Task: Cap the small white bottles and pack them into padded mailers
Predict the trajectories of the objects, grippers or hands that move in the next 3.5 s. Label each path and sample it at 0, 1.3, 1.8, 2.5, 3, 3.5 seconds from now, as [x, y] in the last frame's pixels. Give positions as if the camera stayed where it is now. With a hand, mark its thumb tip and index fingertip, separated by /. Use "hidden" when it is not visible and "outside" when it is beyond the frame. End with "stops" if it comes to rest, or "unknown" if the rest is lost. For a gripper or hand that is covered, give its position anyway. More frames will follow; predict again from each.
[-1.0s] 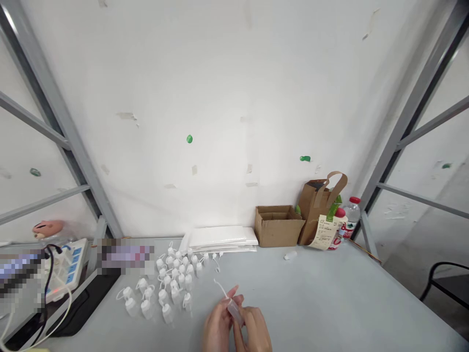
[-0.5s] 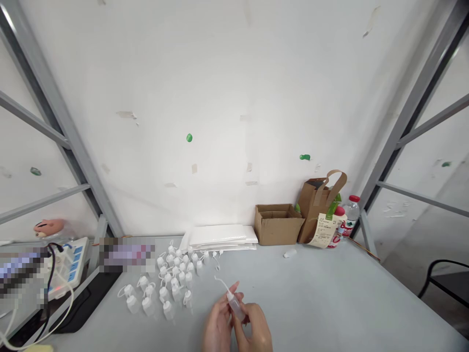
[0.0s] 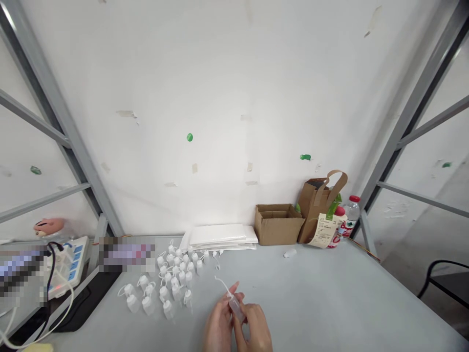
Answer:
left hand: [227, 295]/[236, 285] [227, 299]/[237, 289] [231, 298]/[238, 287] [239, 295]/[244, 301] [229, 296]/[242, 292] [235, 295]/[242, 288]
right hand: [238, 312]/[233, 314] [233, 311]/[234, 318] [233, 312]/[236, 321] [233, 312]/[238, 325] [236, 312]/[237, 323] [232, 312]/[235, 317]

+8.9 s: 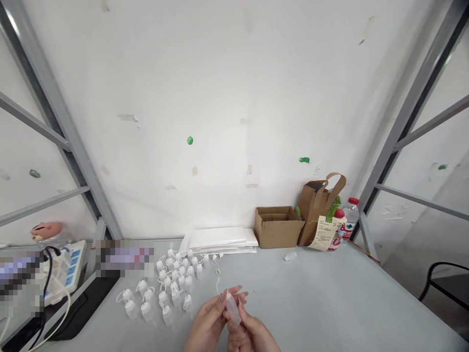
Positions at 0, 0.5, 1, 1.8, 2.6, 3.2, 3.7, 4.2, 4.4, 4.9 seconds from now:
small translucent dropper bottle with tether: [232, 309] [231, 307] [230, 314] hidden [238, 278] [236, 280] [234, 279] stops
small white nozzle cap: [221, 255] [221, 255] [221, 255] hidden [241, 269] [238, 271] stops
right hand: [238, 305]/[227, 314] [231, 313]/[226, 310] [234, 313]/[227, 327] [226, 261]/[216, 259] [241, 259]/[239, 268] [240, 266]/[242, 269] [237, 272]/[237, 273] [236, 273]/[238, 276] [237, 272]/[237, 274] [237, 268]/[239, 274]

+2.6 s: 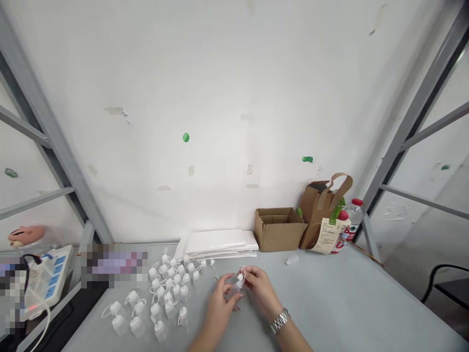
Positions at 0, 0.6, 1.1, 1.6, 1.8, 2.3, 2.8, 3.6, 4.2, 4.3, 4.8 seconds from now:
small translucent dropper bottle with tether: [237, 286] [236, 290] [233, 288] [233, 288] [233, 289] [232, 293] [216, 279] [230, 284] stops
small white nozzle cap: [241, 277] [239, 282] [239, 281] [239, 283] [238, 284] [238, 281] [245, 268] [241, 265] stops
left hand: [242, 290]/[235, 276] [239, 286]/[239, 276] [239, 292]/[236, 274] [234, 294]/[235, 279] [237, 290]/[238, 282] [233, 285]/[240, 296] [216, 272]/[222, 269] [226, 280]/[231, 270] [225, 283]/[230, 272] stops
right hand: [241, 266]/[239, 275] [240, 275]/[242, 277] [236, 281]/[237, 282] [236, 282]/[238, 285] [237, 282]/[237, 283] [237, 277]/[239, 283] [245, 277]/[240, 268] [225, 288]/[230, 288] [224, 290]/[231, 295] stops

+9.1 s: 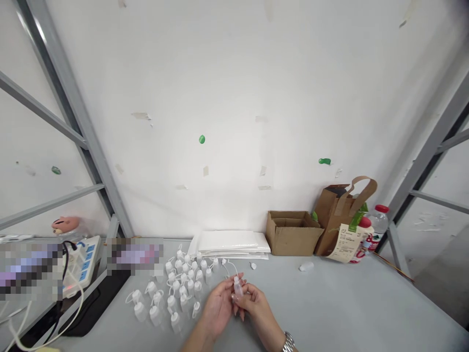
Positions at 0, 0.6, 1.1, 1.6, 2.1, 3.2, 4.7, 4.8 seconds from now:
small white nozzle cap: [254, 266] [254, 266] [254, 266] [252, 266] [253, 272] [247, 278] [248, 282] [248, 282]
left hand: [233, 282]/[242, 275] [235, 282]/[240, 277] [234, 273]/[245, 278] [232, 273]/[233, 270] [242, 282]/[237, 274] [245, 291]/[233, 274] [246, 286]/[238, 274] [245, 284]/[238, 273]
right hand: [233, 295]/[238, 299] [236, 297]/[235, 302] [241, 292]/[230, 300] [254, 267]/[253, 262] [252, 271]/[249, 268] [248, 277]/[246, 275] [249, 280]/[248, 280] [249, 280]/[249, 281]

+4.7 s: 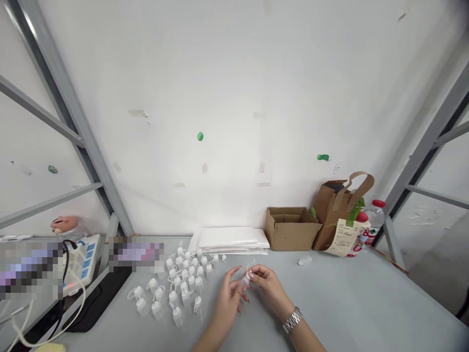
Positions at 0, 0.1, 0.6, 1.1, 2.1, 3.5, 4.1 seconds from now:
left hand: [246, 281]/[238, 269] [245, 279]/[238, 268] [245, 281]/[237, 266] [240, 291]/[238, 269] [240, 291]/[236, 267] [242, 285]/[239, 268] [243, 284]/[239, 268]
right hand: [249, 274]/[248, 275] [249, 274]/[249, 275] [246, 275]/[248, 278] [245, 273]/[251, 287] [248, 274]/[252, 284] [261, 262]/[256, 265] [256, 266]/[255, 268]

